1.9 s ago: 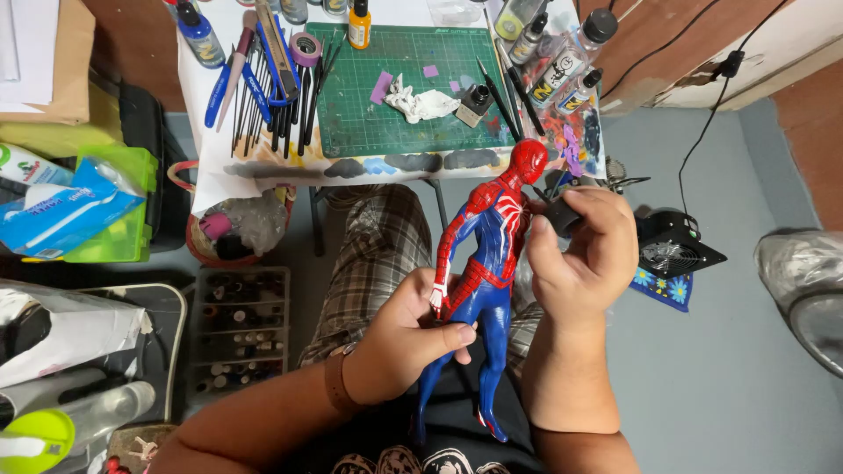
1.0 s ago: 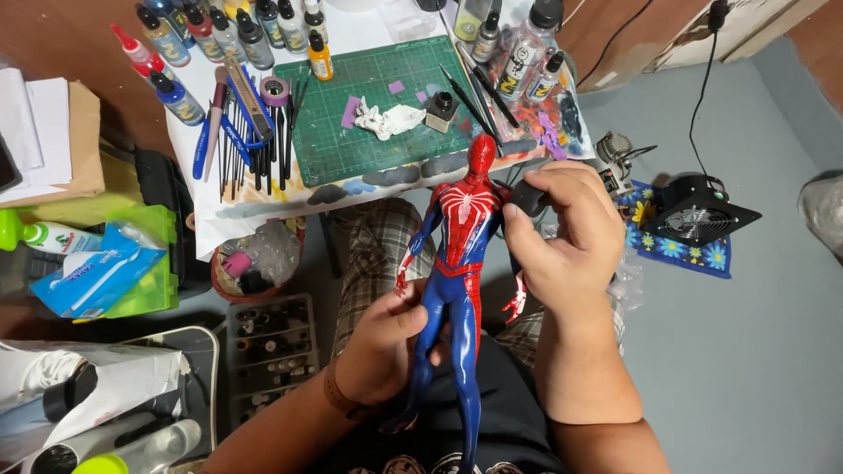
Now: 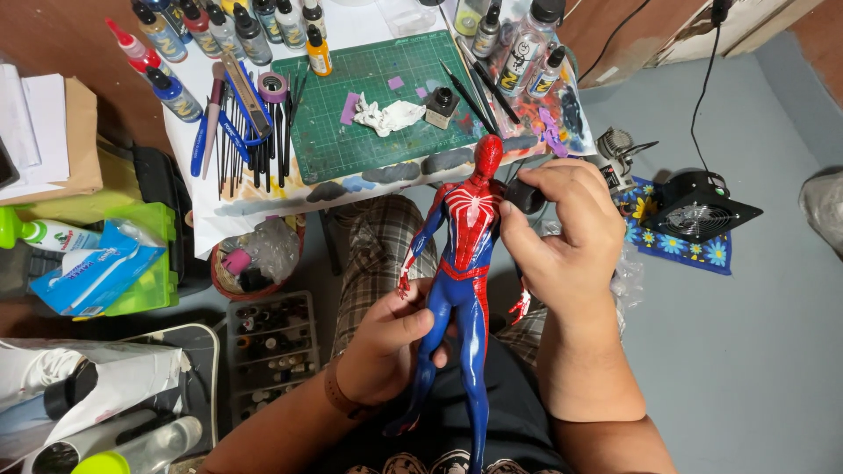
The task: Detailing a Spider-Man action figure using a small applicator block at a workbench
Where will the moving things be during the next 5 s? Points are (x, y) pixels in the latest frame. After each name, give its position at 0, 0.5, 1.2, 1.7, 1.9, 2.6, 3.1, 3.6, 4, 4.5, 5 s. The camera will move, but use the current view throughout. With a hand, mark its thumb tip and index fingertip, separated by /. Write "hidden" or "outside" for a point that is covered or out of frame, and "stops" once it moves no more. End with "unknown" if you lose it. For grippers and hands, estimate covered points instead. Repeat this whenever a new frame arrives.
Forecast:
red and blue Spider-Man action figure: (462, 274) (463, 274) (464, 275) (464, 275) (458, 268) (402, 228) (380, 221) (380, 219) (377, 218) (399, 234) (438, 268)
black square bottle cap with applicator brush: (523, 196) (522, 198) (525, 198) (528, 198) (555, 196) (522, 113) (476, 84) (459, 88) (467, 83) (556, 158) (549, 248)
left hand: (433, 317)/(455, 299) (435, 320)/(456, 294) (435, 320)/(456, 296) (434, 320)/(454, 293) (431, 311)/(449, 284) (390, 263)/(395, 226) (368, 248)/(369, 219) (364, 244)/(364, 213) (362, 243)/(365, 212) (388, 254)/(391, 220) (418, 289)/(432, 256)
right hand: (508, 196)/(523, 180) (505, 199)/(523, 181) (509, 199)/(527, 180) (511, 198)/(529, 181) (540, 201)/(558, 181) (510, 121)/(518, 98) (456, 91)/(464, 69) (446, 100)/(452, 76) (455, 96)/(461, 74) (543, 172)/(566, 127) (531, 267)/(551, 221)

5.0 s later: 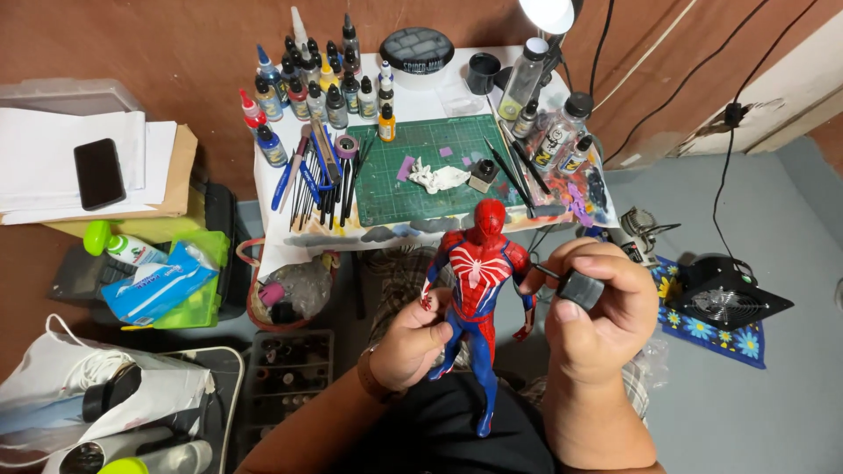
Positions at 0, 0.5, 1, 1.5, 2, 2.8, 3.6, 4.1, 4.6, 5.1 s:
red and blue Spider-Man action figure: (473, 311) (477, 318) (483, 321) (491, 339) (481, 326) (435, 298) (441, 302) (435, 302) (422, 304) (438, 313)
black square bottle cap with applicator brush: (578, 288) (573, 303) (569, 299) (568, 302) (603, 260) (517, 176) (548, 179) (489, 189) (478, 190) (530, 232)
left hand: (454, 327)/(468, 300) (457, 330)/(469, 302) (463, 343)/(468, 315) (471, 373)/(472, 346) (463, 363)/(464, 325) (424, 334)/(423, 317) (428, 338)/(430, 318) (422, 338)/(423, 317) (411, 336)/(413, 316) (420, 348)/(418, 329)
right hand: (563, 302)/(581, 267) (554, 310)/(573, 281) (548, 305)/(575, 278) (547, 306)/(575, 284) (590, 269)/(616, 244) (514, 180)/(518, 168) (543, 184)/(553, 172) (483, 195)/(490, 181) (475, 197)/(483, 181) (520, 239)/(539, 221)

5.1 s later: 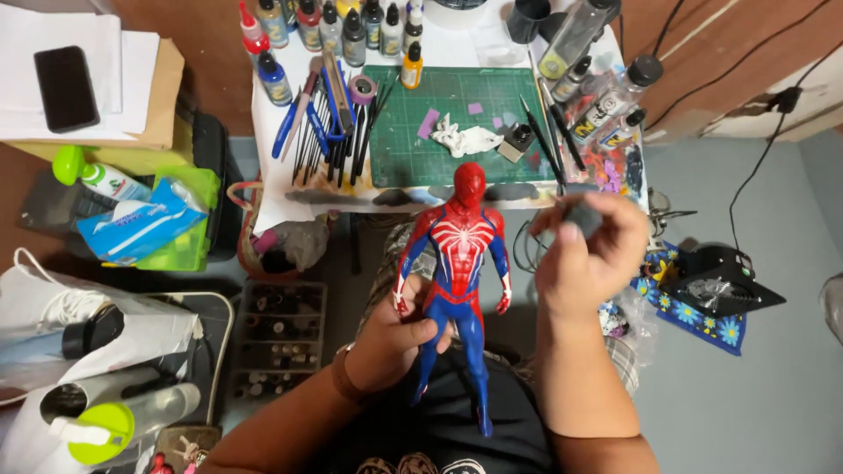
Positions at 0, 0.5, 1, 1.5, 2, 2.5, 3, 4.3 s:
red and blue Spider-Man action figure: (456, 292) (483, 332) (489, 343) stops
black square bottle cap with applicator brush: (581, 217) (591, 310) (592, 327) (580, 323) (583, 329) (577, 324) stops
left hand: (435, 330)/(431, 306) (454, 361)/(458, 328) (460, 368)/(463, 336) (459, 368)/(466, 334) stops
right hand: (569, 225)/(593, 206) (566, 315)/(606, 291) (565, 326)/(609, 304) (552, 324)/(601, 305) (554, 332)/(603, 310) (550, 323)/(594, 306) stops

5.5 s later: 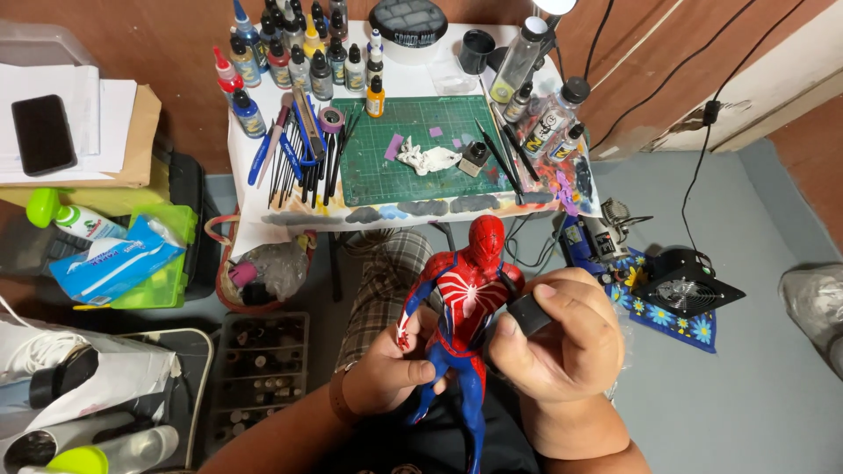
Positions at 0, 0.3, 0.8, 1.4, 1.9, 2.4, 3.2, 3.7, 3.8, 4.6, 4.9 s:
black square bottle cap with applicator brush: (528, 313) (524, 314) (522, 312) (524, 313) (524, 314) (525, 315) (531, 318) (523, 299) (521, 298) stops
right hand: (504, 316)/(543, 296) (499, 317)/(539, 296) (500, 314)/(539, 295) (500, 315)/(538, 295) (502, 315)/(539, 296) (500, 316)/(541, 298) (509, 320)/(549, 300) (501, 304)/(537, 282) (497, 304)/(534, 281) stops

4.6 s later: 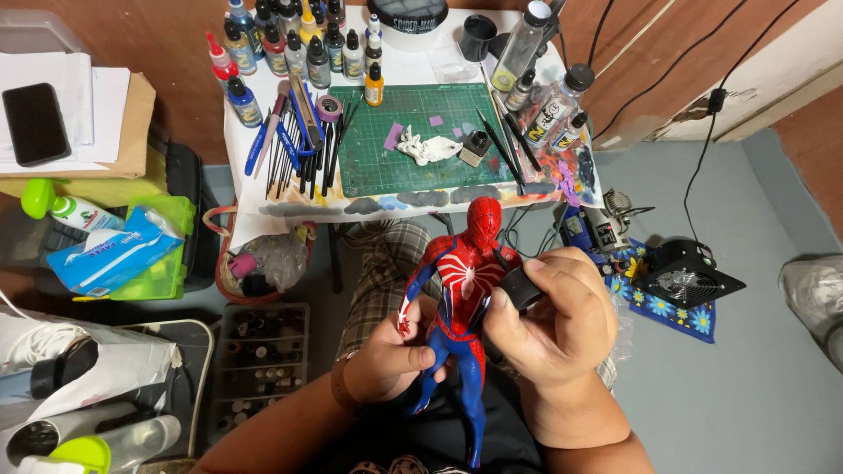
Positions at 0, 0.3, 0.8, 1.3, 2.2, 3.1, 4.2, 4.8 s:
red and blue Spider-Man action figure: (457, 330) (457, 331) (459, 333) (457, 317) (456, 308) (467, 327) stops
black square bottle cap with applicator brush: (520, 287) (520, 289) (524, 292) (527, 257) (533, 235) (538, 275) (531, 275) (530, 275)
left hand: (432, 356)/(446, 324) (434, 356)/(447, 324) (435, 358)/(448, 323) (430, 342)/(446, 315) (438, 335)/(457, 310) (434, 351)/(454, 325) stops
right hand: (496, 292)/(534, 271) (497, 293)/(536, 272) (501, 298)/(539, 278) (511, 262)/(537, 244) (517, 238)/(540, 221) (517, 279)/(551, 261) (511, 276)/(547, 260) (509, 277)/(545, 261)

